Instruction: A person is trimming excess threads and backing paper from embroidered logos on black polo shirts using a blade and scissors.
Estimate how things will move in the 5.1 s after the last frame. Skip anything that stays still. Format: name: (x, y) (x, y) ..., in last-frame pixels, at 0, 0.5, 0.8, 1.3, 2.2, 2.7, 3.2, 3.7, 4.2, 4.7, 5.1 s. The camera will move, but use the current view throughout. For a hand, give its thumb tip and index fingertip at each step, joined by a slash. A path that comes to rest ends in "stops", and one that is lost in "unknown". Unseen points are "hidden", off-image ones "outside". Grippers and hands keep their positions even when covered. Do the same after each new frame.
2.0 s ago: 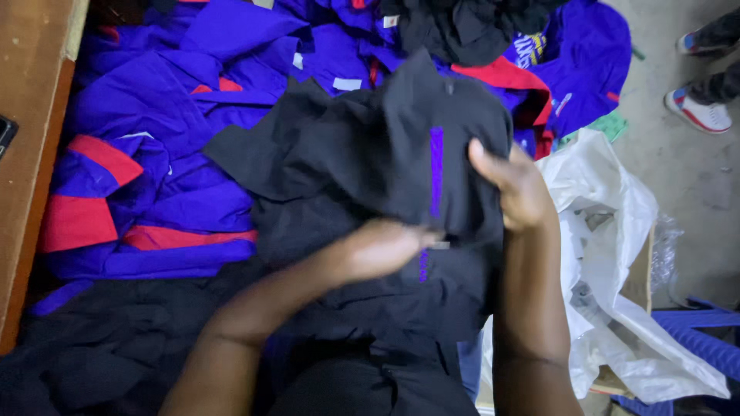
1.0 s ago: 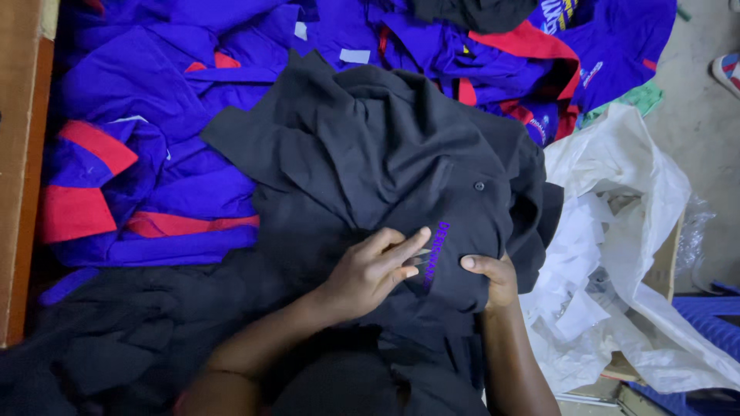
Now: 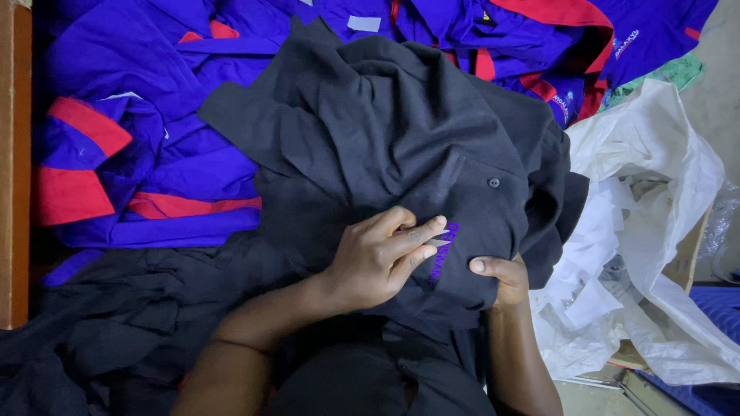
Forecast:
small thread snips: (432, 238) (437, 240) (437, 240) (430, 245) (431, 244) (428, 253) (425, 251) (429, 252) (427, 255) (427, 254) (430, 250)
left hand: (433, 255)/(443, 229) (438, 251)/(450, 235) (435, 254)/(444, 234) (429, 260)/(438, 236) (430, 259)/(437, 239) (430, 269)/(436, 245) (427, 268)/(434, 245) (430, 269)/(437, 244) (427, 269)/(436, 246) (426, 266)/(434, 250) (428, 262)/(437, 245)
right hand: (468, 275)/(469, 236) (479, 274)/(465, 234) (475, 269)/(466, 232) (479, 268)/(470, 234) (475, 270)/(466, 235) (475, 267)/(470, 230) (475, 269)/(474, 222) (476, 271)/(474, 223) (471, 268)/(466, 233) (472, 270)/(465, 236) (479, 265)/(470, 232)

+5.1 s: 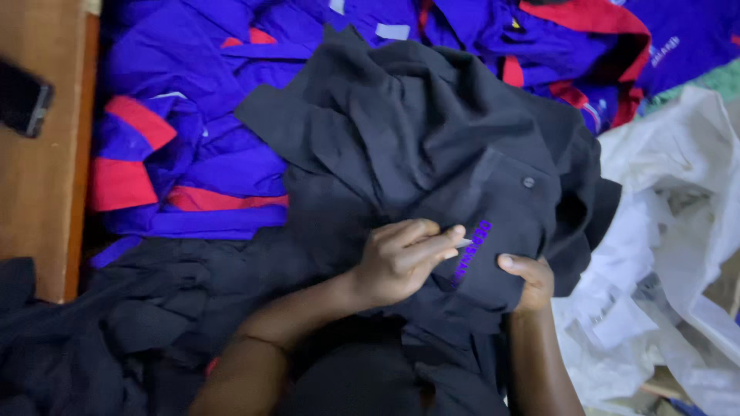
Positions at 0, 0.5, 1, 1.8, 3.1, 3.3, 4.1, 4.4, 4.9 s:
small thread snips: (457, 244) (444, 251) (447, 251) (451, 247) (447, 252) stops
left hand: (454, 256)/(464, 239) (447, 268)/(455, 245) (447, 267)/(457, 244) (448, 257)/(460, 243) (444, 259)/(456, 250) (440, 256)/(447, 240) (442, 267)/(449, 247) (440, 266)/(449, 249) (442, 258)/(453, 249)
right hand: (506, 266)/(497, 233) (498, 262)/(493, 227) (499, 268)/(496, 227) (501, 267)/(495, 228) (503, 263)/(500, 227) (496, 260)/(495, 225) (499, 242)/(500, 214) stops

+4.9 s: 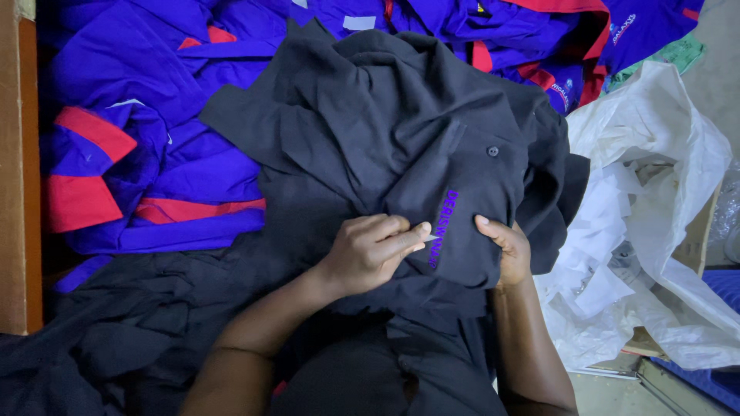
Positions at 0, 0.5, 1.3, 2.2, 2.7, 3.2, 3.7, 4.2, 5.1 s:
small thread snips: (422, 239) (422, 242) (418, 246) (423, 241) (421, 254) (423, 255) (432, 252) (426, 235) (421, 245)
left hand: (421, 248)/(432, 237) (424, 257)/(429, 237) (421, 261)/(426, 244) (420, 251)/(429, 242) (422, 270)/(428, 249) (422, 271)/(428, 251) (432, 263)/(440, 249) (430, 250)/(436, 226) (423, 260)/(429, 241)
right hand: (479, 230)/(480, 204) (480, 228)/(476, 205) (480, 220)/(477, 205) (482, 223)/(481, 205) (486, 219)/(476, 205) (479, 224)/(468, 208) (484, 224)/(471, 211) (499, 209)/(461, 219) (458, 254)/(466, 208)

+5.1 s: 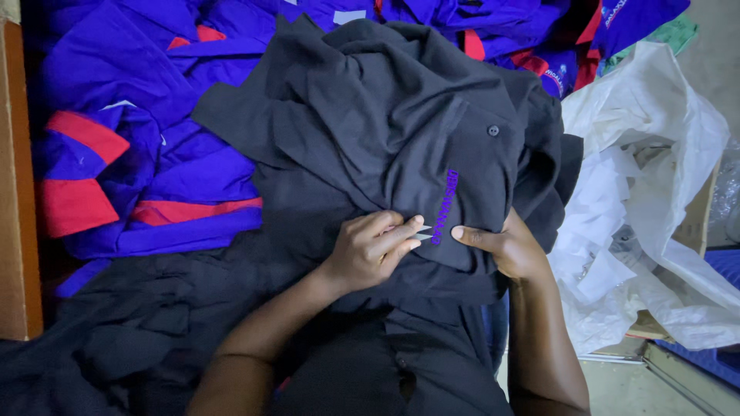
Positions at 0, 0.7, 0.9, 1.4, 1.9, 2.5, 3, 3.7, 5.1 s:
small thread snips: (416, 233) (419, 236) (418, 235) (419, 235) (421, 235) (424, 240) (427, 240) (437, 239) (434, 244)
left hand: (419, 248)/(424, 229) (423, 250)/(428, 229) (420, 250)/(425, 229) (422, 249)/(425, 231) (424, 249)/(427, 231) (427, 254)/(431, 235) (429, 254)/(434, 235) (436, 247)/(442, 235) (437, 259)/(441, 237)
right hand: (454, 241)/(460, 195) (455, 242)/(461, 191) (458, 243)/(465, 194) (457, 242)/(462, 191) (458, 244)/(461, 196) (464, 243)/(465, 205) (463, 242)/(463, 206) (465, 243)/(463, 208) (472, 232)/(464, 201)

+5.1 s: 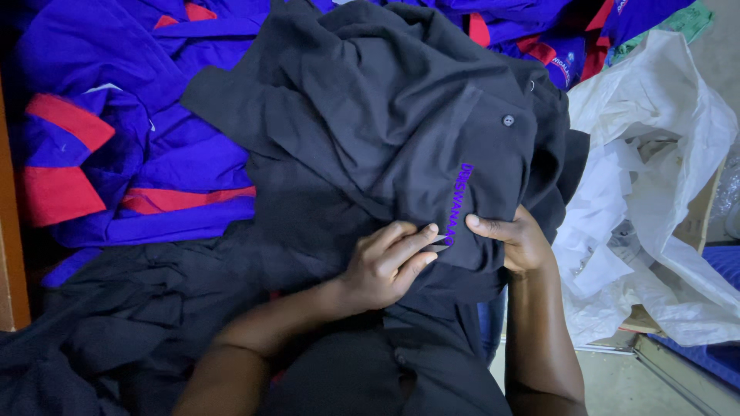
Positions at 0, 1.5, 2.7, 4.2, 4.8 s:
black polo shirt with purple embroidery: (397, 147) (362, 204) (353, 230) hidden hidden
black polo shirt with purple embroidery: hidden hidden outside (364, 143) (392, 147)
small thread snips: (431, 244) (406, 166) (329, 167) (363, 346) (187, 41)
left hand: (434, 259)/(439, 236) (408, 190)/(426, 188) (372, 171)/(364, 145) (356, 338)/(376, 337) (236, 48)/(240, 40)
right hand: (470, 229)/(464, 197) (438, 346)/(420, 306) (516, 166)/(515, 160) unknown

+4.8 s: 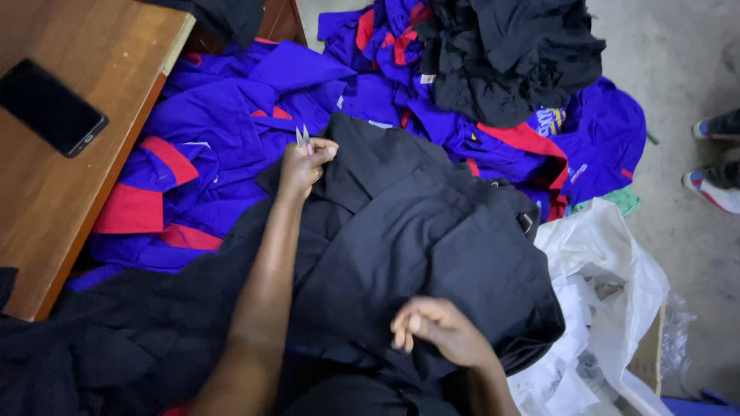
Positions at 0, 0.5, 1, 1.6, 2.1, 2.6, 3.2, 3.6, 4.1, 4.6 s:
black polo shirt with purple embroidery: (416, 243) (415, 239) (402, 247) (434, 243) (438, 257) (437, 259) (439, 251) (435, 247) (437, 249) (439, 243)
small thread snips: (304, 142) (356, 242) outside (367, 292) (399, 349) (402, 280) (413, 245) (442, 239) (441, 314) (440, 290)
left hand: (334, 154)/(336, 149) (328, 154)/(330, 151) (450, 395)/(489, 400) (384, 333)/(385, 283) (425, 364)/(404, 368) (429, 294)/(429, 269) (426, 259)/(419, 241) (458, 262)/(464, 243) (451, 339)/(472, 302) (440, 307)/(449, 283)
right hand: (413, 326)/(398, 333) (400, 309)/(391, 311) (494, 280)/(495, 278) (586, 296)/(586, 298) (484, 308)/(502, 321) (500, 292)/(486, 301) (501, 261)/(486, 269) (452, 284)/(456, 286) (479, 281)/(474, 280) (480, 284)/(475, 279)

